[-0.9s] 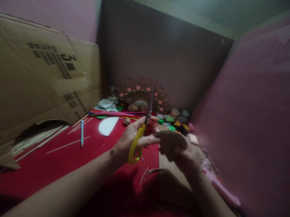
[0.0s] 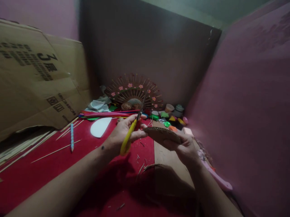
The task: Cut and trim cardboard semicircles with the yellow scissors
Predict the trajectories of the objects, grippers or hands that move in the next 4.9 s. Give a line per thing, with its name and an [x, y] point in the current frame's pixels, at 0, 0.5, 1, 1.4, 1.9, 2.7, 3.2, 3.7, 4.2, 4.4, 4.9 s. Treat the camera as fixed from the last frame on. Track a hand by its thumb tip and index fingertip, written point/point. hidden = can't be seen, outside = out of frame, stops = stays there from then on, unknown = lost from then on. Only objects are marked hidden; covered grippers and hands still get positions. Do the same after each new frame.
yellow-handled scissors: [137, 119] [145, 126] [148, 131] [154, 141] [134, 124] [136, 124] [136, 123] [145, 130] [149, 132] [149, 136] [153, 142]
stacked cardboard semicircles: [163, 136] [159, 140] [158, 143] [161, 148] [157, 135] [155, 135] [157, 135] [167, 139] [169, 137] [174, 135] [181, 133]
left hand: [148, 133]/[146, 118] [155, 140]/[150, 123] [156, 144]/[153, 127] [153, 147]/[157, 132] [147, 137]/[145, 124] [146, 138]/[145, 128] [149, 137]/[146, 125] [155, 142]/[149, 126] [155, 142]/[152, 125] [149, 142]/[153, 132] [149, 148]/[151, 132]
right hand: [164, 142]/[162, 137] [160, 144]/[156, 144] [158, 147]/[152, 141] [157, 149]/[151, 145] [170, 140]/[163, 123] [157, 146]/[155, 141] [155, 146]/[153, 132] [159, 140]/[160, 135] [166, 137]/[169, 132] [177, 132]/[179, 126] [182, 130]/[180, 125]

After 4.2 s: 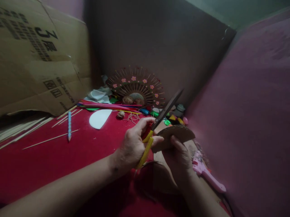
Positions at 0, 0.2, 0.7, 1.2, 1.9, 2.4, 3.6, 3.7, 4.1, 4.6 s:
yellow-handled scissors: [153, 128] [152, 133] [155, 139] [153, 138] [152, 138] [152, 139] [143, 126] [144, 126] [148, 132] [152, 137]
stacked cardboard semicircles: [173, 136] [178, 135] [185, 133] [182, 134] [181, 135] [180, 134] [176, 135] [176, 136] [178, 136] [179, 136]
left hand: [159, 139]/[157, 122] [152, 139]/[156, 130] [150, 145]/[153, 129] [144, 143]/[149, 133] [141, 142]/[144, 139] [141, 143]/[144, 144] [139, 137]/[141, 130] [140, 133]/[142, 125] [144, 137]/[147, 126] [146, 142]/[151, 129]
right hand: [170, 135]/[173, 130] [181, 132]/[183, 126] [186, 130]/[185, 125] [182, 130]/[184, 125] [180, 131]/[184, 126] [181, 130]/[184, 126] [177, 132]/[179, 126] [178, 132]/[179, 127] [182, 132]/[180, 127] [180, 133]/[182, 126]

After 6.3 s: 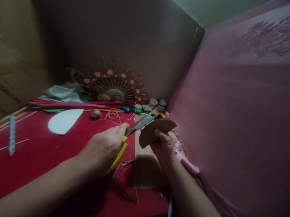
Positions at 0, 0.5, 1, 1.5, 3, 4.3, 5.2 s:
stacked cardboard semicircles: [156, 131] [157, 133] [156, 133] [156, 132] [153, 134] [150, 136] [150, 135]
left hand: [120, 140]/[127, 129] [118, 140]/[127, 128] [116, 140]/[122, 138] [119, 138]/[127, 129] [117, 138]/[125, 129] [115, 135]/[120, 131] [111, 131]/[114, 136]
right hand: [155, 131]/[159, 122] [154, 132]/[159, 124] [153, 132]/[158, 122] [153, 133]/[156, 122] [149, 136]/[154, 122] [144, 141]/[146, 129] [144, 139]/[146, 129]

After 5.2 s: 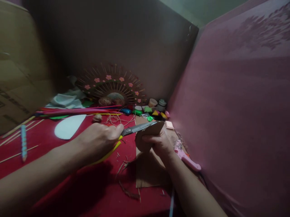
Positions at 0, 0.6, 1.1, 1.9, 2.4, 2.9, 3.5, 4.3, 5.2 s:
yellow-handled scissors: [125, 133] [128, 129] [129, 131] [137, 133] [139, 131] [128, 129] [129, 133] stops
stacked cardboard semicircles: [149, 135] [148, 134] [148, 134] [157, 130] [155, 131] [155, 132] [153, 133] [152, 134] [151, 136]
left hand: [111, 134]/[115, 138] [114, 131]/[122, 130] [117, 133]/[120, 139] [152, 142]/[144, 134] [151, 145]/[145, 138] [127, 134]/[133, 126] [122, 137]/[133, 125] [121, 136]/[129, 130] [121, 137]/[130, 131]
right hand: [143, 139]/[145, 130] [144, 138]/[144, 128] [144, 140]/[144, 131] [156, 124]/[155, 122] [154, 127]/[154, 125] [148, 138]/[149, 129] [149, 140]/[148, 136] [148, 142]/[150, 139] [148, 144]/[147, 136]

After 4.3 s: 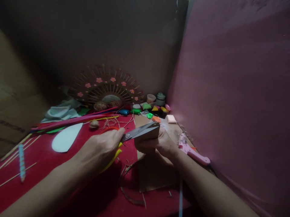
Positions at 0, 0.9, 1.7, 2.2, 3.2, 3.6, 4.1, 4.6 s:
yellow-handled scissors: [124, 138] [124, 138] [120, 133] [118, 131] [127, 142] [127, 142] [128, 144] [127, 139]
stacked cardboard semicircles: [146, 136] [146, 138] [151, 135] [153, 134] [155, 132] [155, 132] [156, 132] [160, 130]
left hand: [116, 141]/[124, 133] [116, 143]/[125, 134] [115, 139]/[120, 125] [114, 139]/[119, 126] [122, 148]/[127, 142] [121, 150]/[125, 148] [121, 152]/[124, 152] [121, 147]/[127, 133]
right hand: [143, 146]/[145, 142] [143, 148]/[142, 138] [150, 142]/[145, 132] [152, 137]/[148, 128] [154, 133]/[153, 123] [153, 133]/[153, 123] [154, 133]/[154, 122] [163, 126]/[158, 122]

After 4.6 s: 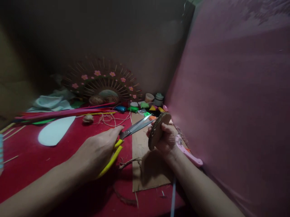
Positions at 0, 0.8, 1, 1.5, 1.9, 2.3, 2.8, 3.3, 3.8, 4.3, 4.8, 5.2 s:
yellow-handled scissors: [123, 136] [125, 137] [125, 137] [127, 139] [131, 139] [132, 140] [131, 140] [129, 141] [127, 134] [130, 139] stops
stacked cardboard semicircles: [158, 130] [159, 127] [159, 127] [159, 127] [159, 121] [160, 122] [159, 123] [158, 123] [157, 125] stops
right hand: [161, 125]/[157, 121] [162, 120]/[159, 118] [162, 118]/[158, 118] [163, 118]/[159, 117] [163, 114]/[161, 111] [163, 115]/[162, 112] [161, 117]/[162, 112] [160, 118]/[162, 112] [159, 118]/[161, 113] [157, 121]/[159, 115] stops

